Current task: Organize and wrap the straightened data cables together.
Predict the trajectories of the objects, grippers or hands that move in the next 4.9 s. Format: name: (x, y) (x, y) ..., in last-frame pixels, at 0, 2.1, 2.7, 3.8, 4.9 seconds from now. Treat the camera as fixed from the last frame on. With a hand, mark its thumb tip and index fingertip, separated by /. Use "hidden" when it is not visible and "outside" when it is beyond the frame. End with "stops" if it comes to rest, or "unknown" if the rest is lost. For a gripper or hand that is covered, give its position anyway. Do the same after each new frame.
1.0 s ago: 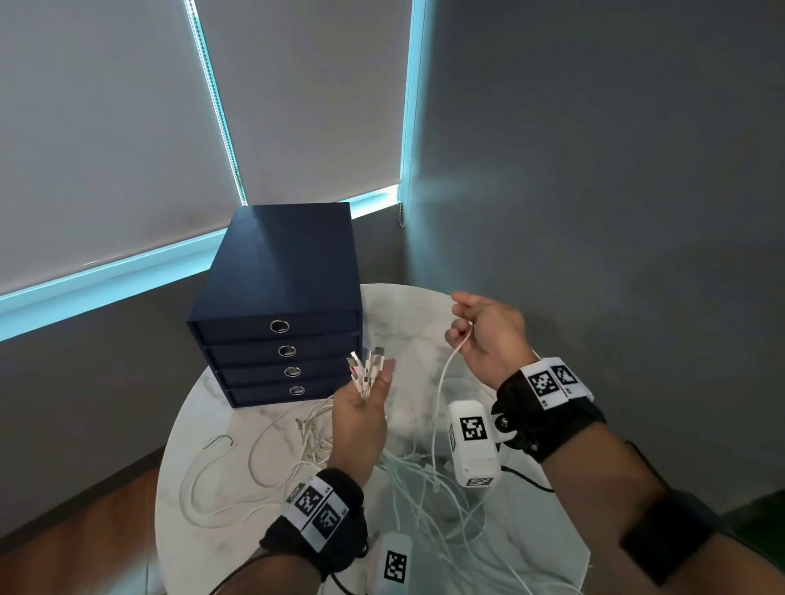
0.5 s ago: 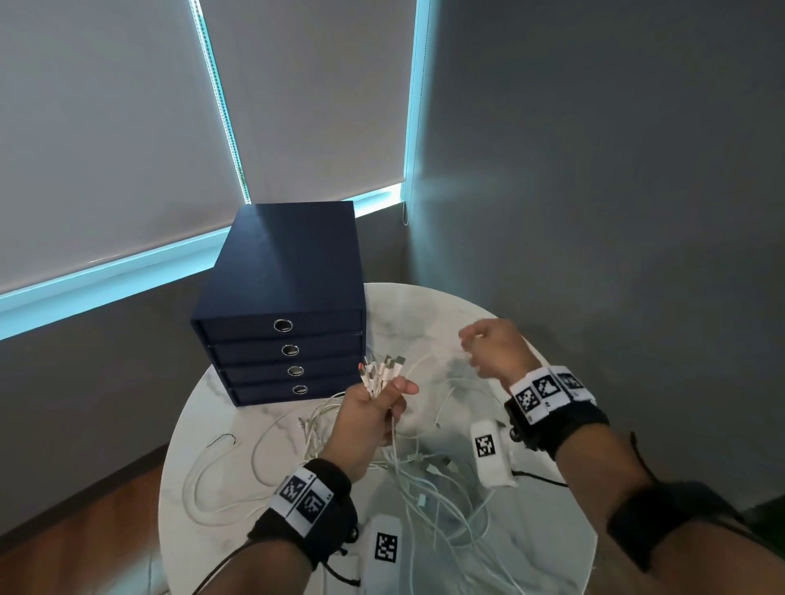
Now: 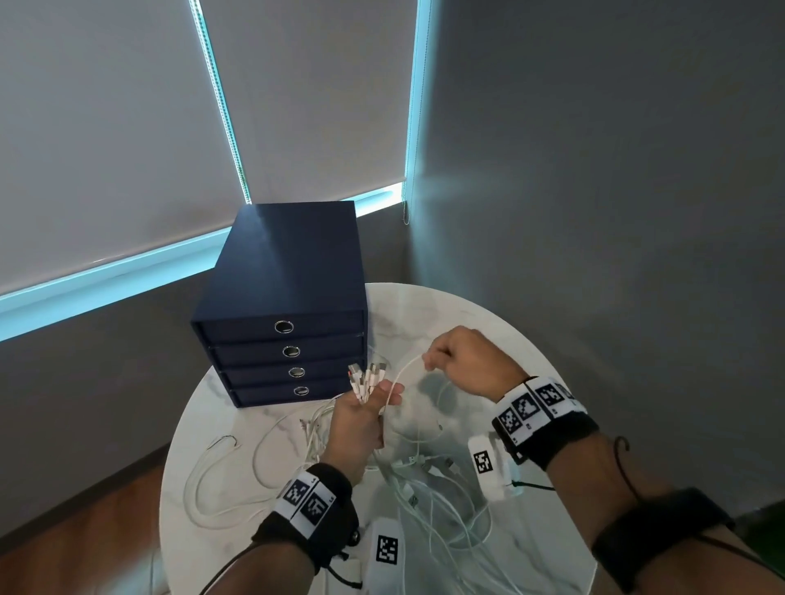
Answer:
bundle of white data cables: (383, 460) (371, 442) (383, 412) (385, 484) (383, 466)
white data cable: (408, 364) (622, 506) hidden hidden hidden
white data cable: hidden hidden hidden (434, 468) (405, 385)
left hand: (382, 381)/(399, 394) (342, 368)/(358, 372) (332, 335)/(342, 348) (368, 410)/(377, 427) (387, 394)/(395, 412)
right hand: (431, 355)/(427, 370) (622, 478)/(629, 460) (418, 452)/(438, 476) (443, 472)/(455, 476) (422, 381)/(409, 377)

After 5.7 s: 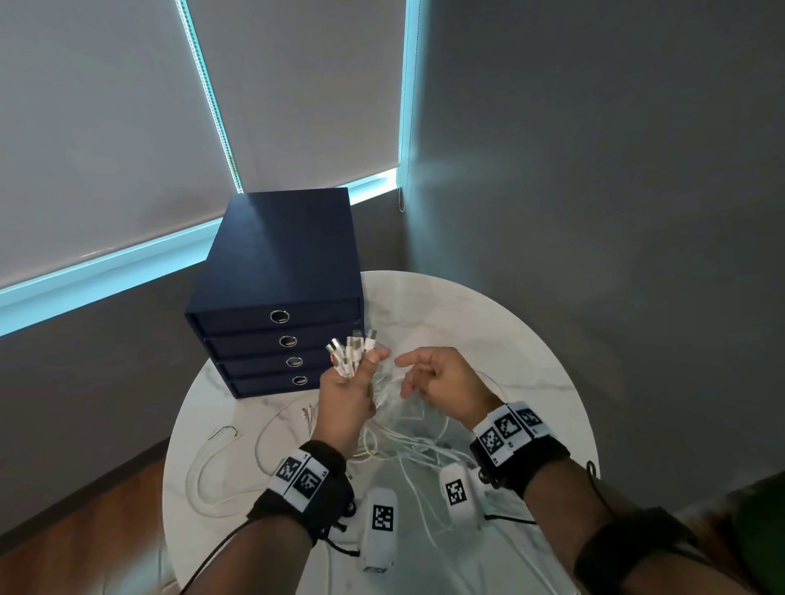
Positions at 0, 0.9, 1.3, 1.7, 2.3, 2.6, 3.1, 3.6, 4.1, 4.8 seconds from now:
bundle of white data cables: (383, 439) (384, 451) (375, 469) (380, 473) (379, 476) (377, 464) (385, 471) (366, 496) (376, 469) (392, 434)
white data cable: (390, 399) (398, 380) (427, 325) (442, 314) (412, 347) (433, 322) (425, 320) (521, 227) (503, 332) (406, 397)
left hand: (372, 353)/(386, 358) (392, 375)/(393, 396) (370, 381)/(382, 389) (373, 382)/(375, 397) (377, 386)/(387, 393) (384, 378)/(391, 384) (395, 385)/(399, 383) (355, 418)/(353, 426) (351, 376)/(357, 389) (363, 375)/(371, 374)
right hand: (420, 376)/(399, 363) (401, 365)/(403, 378) (485, 277)/(478, 285) (527, 292)/(513, 288) (431, 327)/(431, 336) (466, 286)/(466, 293) (450, 293)/(448, 306) (569, 233)/(562, 233) (501, 307)/(494, 283) (418, 387)/(401, 368)

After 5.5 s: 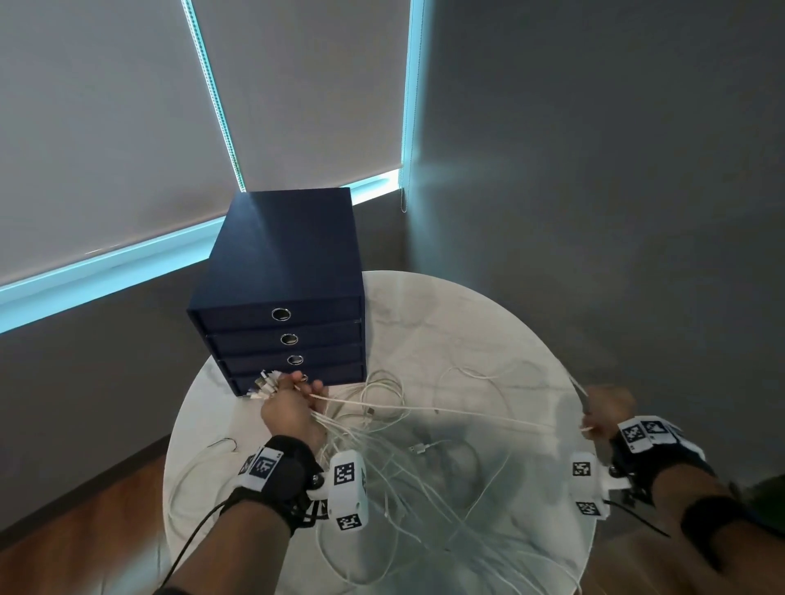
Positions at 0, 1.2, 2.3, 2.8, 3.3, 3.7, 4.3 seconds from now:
bundle of white data cables: (350, 439) (366, 436) (372, 486) (384, 476) (374, 448) (370, 473) (376, 478)
pinkish white data cable: hidden hidden hidden (387, 380) (384, 419) (431, 403) (407, 361)
left hand: (290, 377)/(304, 376) (285, 354)/(284, 368) (345, 401)/(343, 423) (366, 390)/(373, 414) (347, 387)/(354, 397) (339, 380)/(346, 391) (381, 389)/(378, 399)
right hand: (587, 399)/(580, 399) (459, 490)/(489, 501) (456, 454)/(452, 442) (402, 392)/(402, 393) (396, 426)/(396, 430) (476, 389)/(464, 387) (431, 351)/(426, 345)

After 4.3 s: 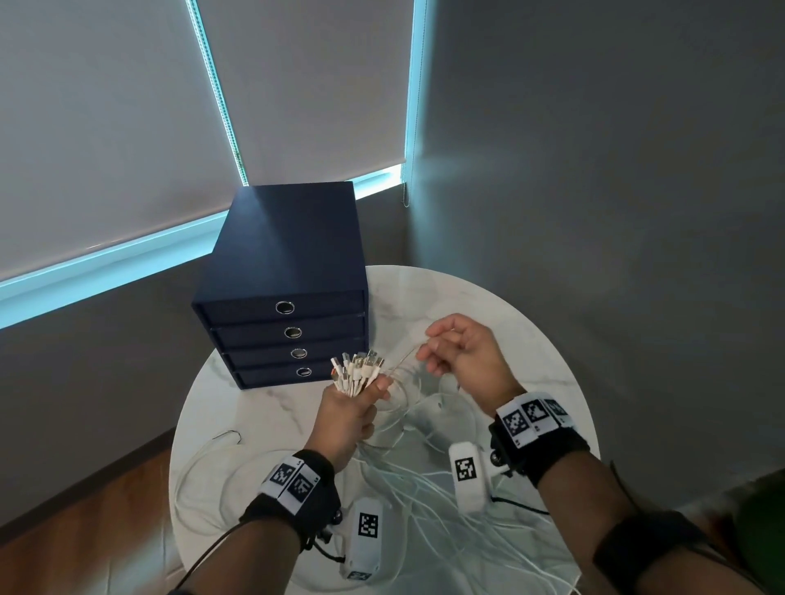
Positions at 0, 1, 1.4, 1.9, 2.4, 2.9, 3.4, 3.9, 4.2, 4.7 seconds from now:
bundle of white data cables: (380, 469) (377, 477) (387, 456) (380, 468) (380, 464) (383, 420) (397, 424) (440, 435) (419, 463) (384, 448)
pinkish white data cable: (411, 353) (476, 299) (400, 384) (429, 343) (516, 373) hidden hidden hidden hidden hidden
left hand: (385, 382)/(382, 391) (369, 391)/(367, 407) (390, 373)/(388, 387) (375, 382)/(380, 390) (338, 371)/(354, 381) (363, 337)/(380, 349) (292, 337)/(310, 351) (349, 362)/(357, 380) (369, 370)/(377, 390) (375, 398)/(390, 401)
right hand: (435, 344)/(430, 338) (526, 292)/(504, 282) (403, 372)/(404, 386) (468, 333)/(454, 333) (614, 348)/(605, 342) (371, 448)/(381, 442) (497, 459)/(514, 470) (604, 402)/(606, 404) (539, 471)/(544, 451) (345, 366)/(343, 340)

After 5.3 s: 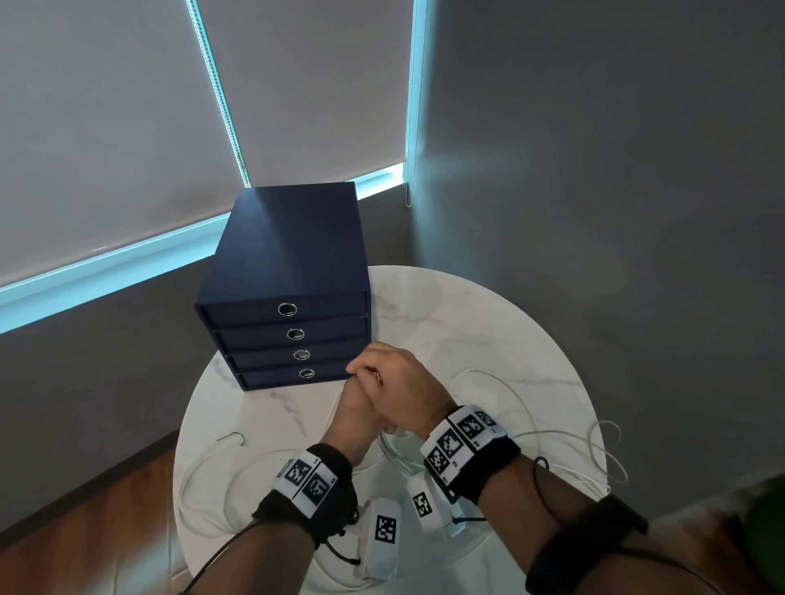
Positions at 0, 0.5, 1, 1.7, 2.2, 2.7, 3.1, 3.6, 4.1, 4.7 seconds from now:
bundle of white data cables: (392, 454) (371, 410) (377, 409) (356, 404) (356, 469) (327, 518) (328, 516) (360, 466) (361, 453) (353, 468)
white USB cable: hidden hidden hidden hidden (398, 430) (398, 430) (390, 417) (383, 353) (362, 397) (395, 390)
left hand: (390, 402)/(392, 399) (383, 364)/(370, 364) (370, 365)/(360, 386) (363, 385)/(378, 403) (289, 382)/(295, 399) (293, 420)/(293, 440) (289, 414)/(291, 435) (331, 376)/(330, 395) (337, 378)/(348, 382) (344, 373)/(340, 393)
right hand: (366, 364)/(350, 368) (362, 419)/(366, 435) (382, 426)/(397, 432) (359, 410)/(356, 404) (416, 503)/(443, 506) (371, 519)/(393, 496) (403, 406)/(408, 405) (375, 332)/(374, 334) (351, 398)/(336, 391) (405, 361)/(396, 356)

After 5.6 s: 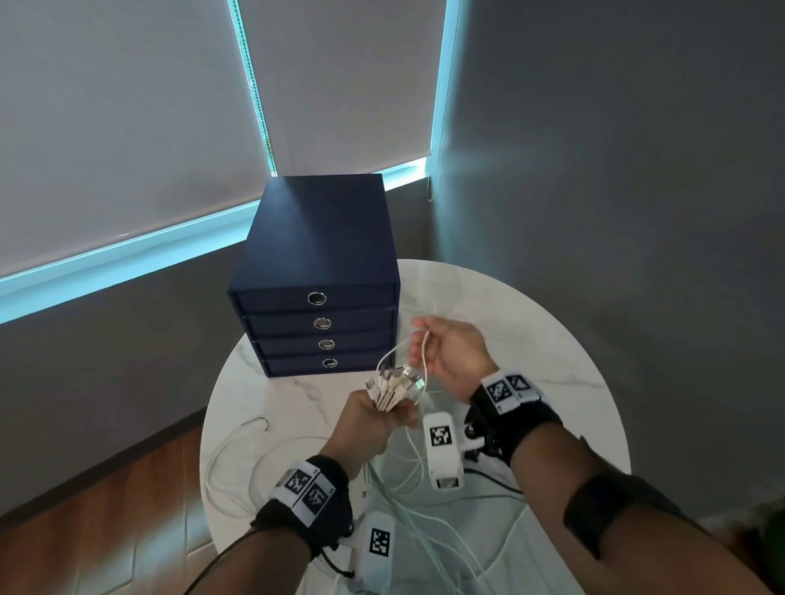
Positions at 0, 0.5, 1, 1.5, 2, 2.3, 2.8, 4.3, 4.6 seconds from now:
bundle of white data cables: (378, 478) (382, 453) (375, 473) (359, 477) (372, 471) (372, 466) (374, 461) (422, 398) (452, 360)
white USB cable: (420, 341) (392, 380) (423, 346) (436, 345) (438, 376) (437, 346) (510, 381) hidden hidden
left hand: (408, 409)/(410, 415) (380, 360)/(394, 372) (410, 397)/(413, 411) (382, 411)/(385, 422) (394, 392)/(397, 399) (388, 386)/(390, 398) (383, 379)/(387, 388) (326, 305)/(344, 312) (319, 298)/(335, 306)
right hand: (426, 318)/(410, 326) (392, 392)/(399, 419) (431, 329)/(408, 334) (477, 267)/(463, 273) (438, 375)/(433, 386) (470, 338)/(457, 333) (626, 377)/(615, 376) (513, 451)/(532, 454) (577, 375)/(597, 381)

